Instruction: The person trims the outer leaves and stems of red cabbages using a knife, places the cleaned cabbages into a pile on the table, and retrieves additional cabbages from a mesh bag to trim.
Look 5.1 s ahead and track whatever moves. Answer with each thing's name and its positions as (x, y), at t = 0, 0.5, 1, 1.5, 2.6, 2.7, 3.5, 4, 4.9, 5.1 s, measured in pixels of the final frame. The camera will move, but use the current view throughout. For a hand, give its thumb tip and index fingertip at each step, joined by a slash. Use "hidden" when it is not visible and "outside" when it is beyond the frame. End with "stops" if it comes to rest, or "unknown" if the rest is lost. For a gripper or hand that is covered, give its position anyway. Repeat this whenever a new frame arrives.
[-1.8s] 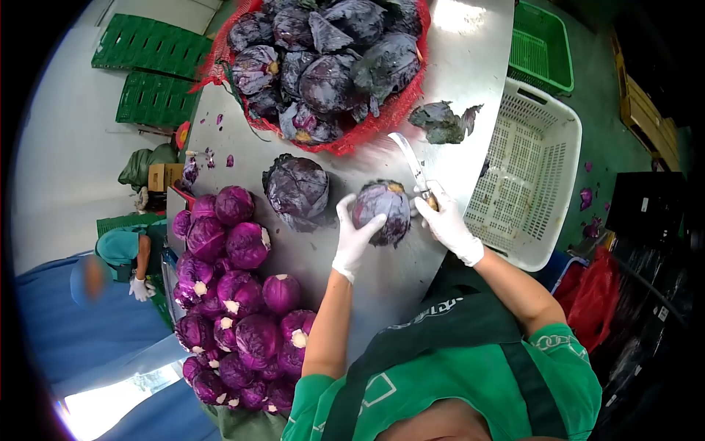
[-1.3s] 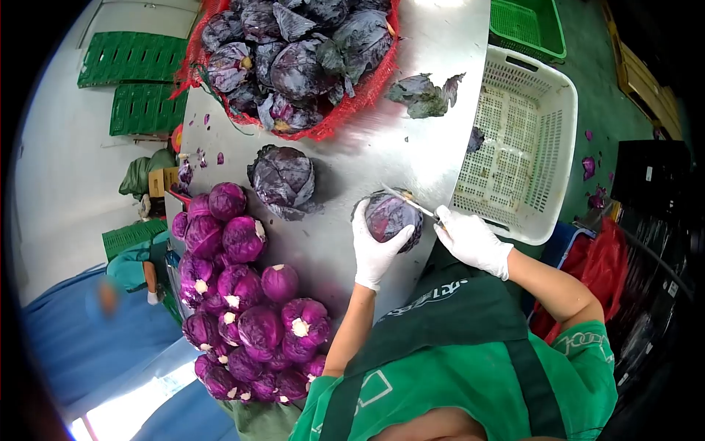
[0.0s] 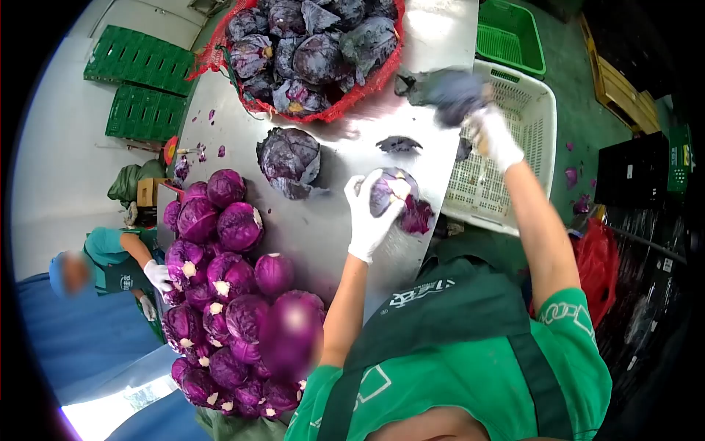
red cabbage: (392, 193) (382, 199) (397, 199) (374, 205) (388, 198) (387, 197) (385, 215) (388, 218) (387, 226) (367, 228)
knife: hidden hidden hidden hidden (384, 199) (381, 195) (381, 199) (405, 180) (394, 191) (392, 194)
dark outer cabbage leaf: (457, 95) (491, 118) stops
large purple cabbage leaf: hidden hidden (400, 162) (388, 158) (442, 99) stops
left hand: (399, 203)/(377, 173) (402, 213)/(361, 179) (415, 218)/(376, 179) (388, 223)/(346, 187) (406, 213)/(375, 185) (407, 212)/(376, 183) (408, 230)/(367, 198) (401, 242)/(360, 203) (403, 241)/(360, 207) (375, 234)/(345, 216)
right hand: (468, 120)/(464, 116) (400, 200)/(391, 178) (410, 155)/(410, 152) (403, 172)/(407, 168) (407, 210)/(400, 181) (405, 205)/(396, 177) (393, 216)/(402, 198) (404, 194)/(404, 173) (387, 200)/(387, 182) (393, 213)/(393, 200)

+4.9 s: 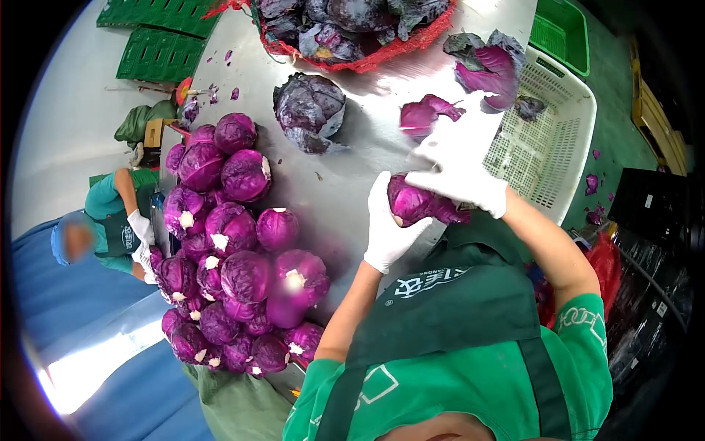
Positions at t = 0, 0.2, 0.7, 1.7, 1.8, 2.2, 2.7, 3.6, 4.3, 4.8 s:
red cabbage: (411, 201) (387, 198) (397, 195) (412, 171) (412, 170) (404, 178) (407, 175) (398, 176) (395, 178) (402, 178)
knife: (424, 163) (420, 165) (430, 126) (407, 159) (404, 159) (405, 166) (405, 174) (402, 175) (392, 157) (430, 146)
left hand: (424, 219)/(384, 174) (396, 207)/(365, 180) (373, 191)/(385, 180) (429, 195)/(396, 145) (428, 196)/(395, 145) (426, 196)/(381, 165) (427, 195)/(386, 155) (422, 195)/(372, 168) stops
right hand: (416, 173)/(419, 152) (419, 186)/(420, 171) (436, 148)/(444, 128) (434, 171)/(422, 144) (434, 173)/(423, 154) (461, 133)/(458, 127) (427, 187)/(424, 156) (424, 192)/(425, 161) (408, 183)/(409, 156) (435, 161)/(428, 145)

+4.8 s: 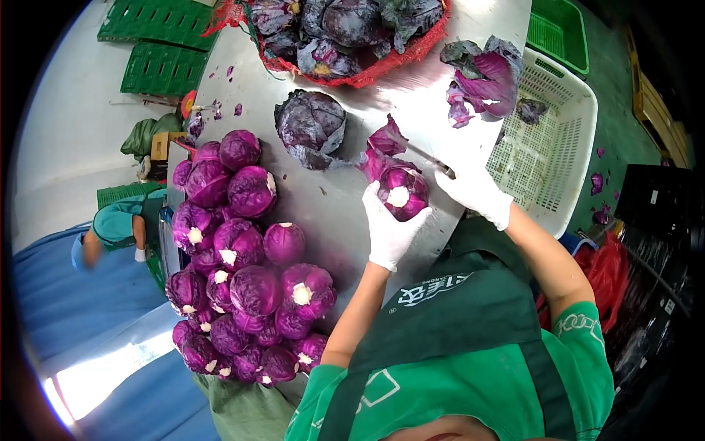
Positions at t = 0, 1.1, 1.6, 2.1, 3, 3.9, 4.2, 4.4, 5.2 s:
red cabbage: (403, 193) (397, 206) (393, 209) (392, 209) (393, 217) (372, 231) (372, 230) (374, 232) (390, 216)
knife: (430, 160) (397, 171) (420, 143) (429, 137) (420, 144) (380, 201) (378, 203) (374, 213) (392, 186)
left hand: (425, 210)/(376, 181) (421, 225)/(373, 189) (416, 226)/(367, 199) (412, 222)/(369, 198) (411, 240)/(369, 202) (370, 243)/(347, 224) (361, 226)/(348, 220) (353, 225)/(358, 220) (358, 213)/(384, 200)
right hand: (435, 175)/(428, 159) (400, 191)/(412, 174) (427, 156)/(429, 151) (447, 145)/(445, 144) (413, 165)/(419, 149) (384, 238)/(390, 202) (393, 229)/(395, 204) (392, 234)/(393, 210) (403, 213)/(406, 185)

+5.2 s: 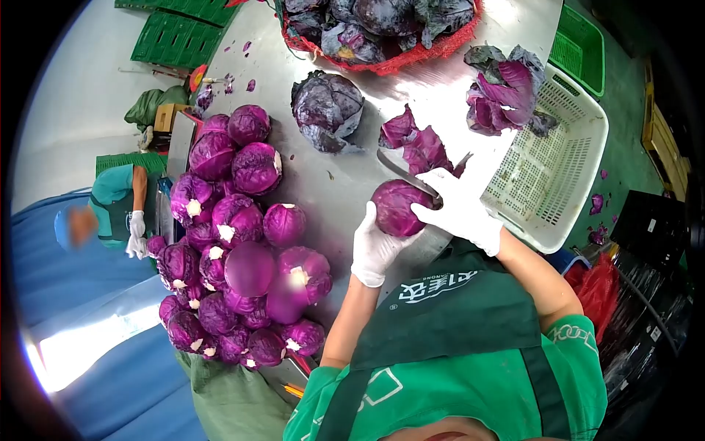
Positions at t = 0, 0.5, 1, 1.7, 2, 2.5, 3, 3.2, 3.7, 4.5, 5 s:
red cabbage: (400, 207) (394, 200) (406, 207) (429, 201) (436, 207) (419, 207) (419, 206) (418, 207) (405, 216) stops
knife: (407, 176) (471, 155) (434, 197) (425, 196) (423, 200) (421, 208) (434, 183) (426, 188) (417, 188) (426, 191) (403, 186)
left hand: (368, 200)/(394, 191) (394, 211)/(372, 178) (430, 228)/(381, 190) (446, 217)/(409, 176) (450, 222)/(422, 183) (441, 226)/(395, 189) (443, 224)/(394, 189) (447, 226)/(395, 189) (428, 239)/(378, 202) (415, 242)/(375, 198) (417, 229)/(388, 197)
right hand: (415, 205)/(420, 178) (454, 156)/(449, 144) (426, 210)/(429, 188) (442, 218)/(443, 182) (464, 180)/(465, 157) (438, 226)/(443, 190) (433, 205)/(445, 188) (431, 215)/(438, 195) (413, 206)/(425, 187) (412, 203)/(421, 191) (424, 204)/(429, 196)

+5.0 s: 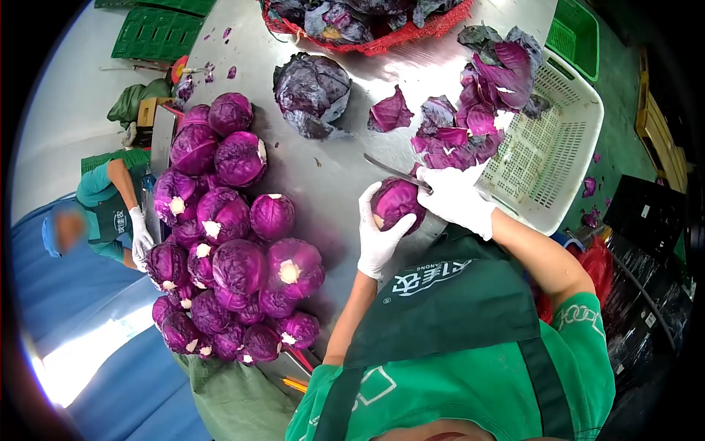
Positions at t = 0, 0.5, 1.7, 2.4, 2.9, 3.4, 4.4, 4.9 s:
red cabbage: (398, 205) (398, 217) (377, 210) (379, 216) (370, 210) (354, 200) (370, 199) (379, 218)
knife: (395, 172) (385, 176) (402, 177) (405, 189) (386, 191) (395, 182) (413, 162) (391, 183)
left hand: (412, 217)/(380, 184) (408, 242)/(380, 197) (364, 217)/(352, 194) (393, 233)/(349, 197) (354, 224)/(339, 193) (318, 217)/(341, 187) (338, 211)/(345, 179) (381, 242)/(341, 181)
right hand: (419, 191)/(423, 183) (406, 204)/(399, 172) (401, 213)/(406, 192) (416, 204)/(418, 200) (399, 215)/(406, 198) (440, 153)/(433, 148) (402, 222)/(394, 170) (405, 231)/(387, 177)

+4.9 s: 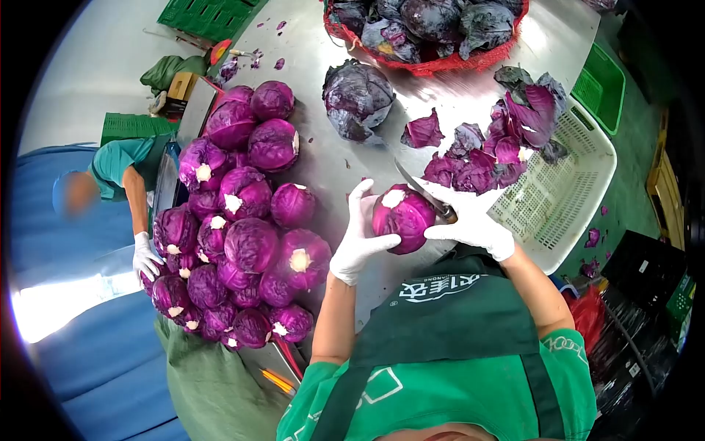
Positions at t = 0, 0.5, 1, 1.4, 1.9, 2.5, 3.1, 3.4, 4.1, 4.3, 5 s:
red cabbage: (403, 218) (413, 217) (420, 219) (423, 223) (407, 236) (402, 229) (406, 226) (403, 231) (396, 236) (398, 227) (394, 222)
knife: (420, 189) (422, 204) (423, 217) (417, 203) (411, 214) (404, 226) (407, 210) hidden hidden hidden hidden
left hand: (402, 239)/(373, 179) (425, 241)/(389, 197) (437, 236)/(400, 197) (440, 233)/(404, 197) (424, 256)/(388, 220) (425, 240)/(381, 216) (429, 238)/(387, 210) (419, 245)/(378, 215) (404, 242)/(373, 218) (418, 244)/(376, 209) (374, 247)/(365, 196)
right hand: (424, 234)/(416, 183) (441, 208)/(427, 188) (441, 236)/(441, 203) (435, 228)/(437, 197) (479, 157)/(477, 145) (423, 242)/(422, 210) (422, 228)/(426, 209) (465, 182)/(469, 164) (459, 193)/(466, 196) (427, 219)/(440, 206) (432, 208)/(434, 183)

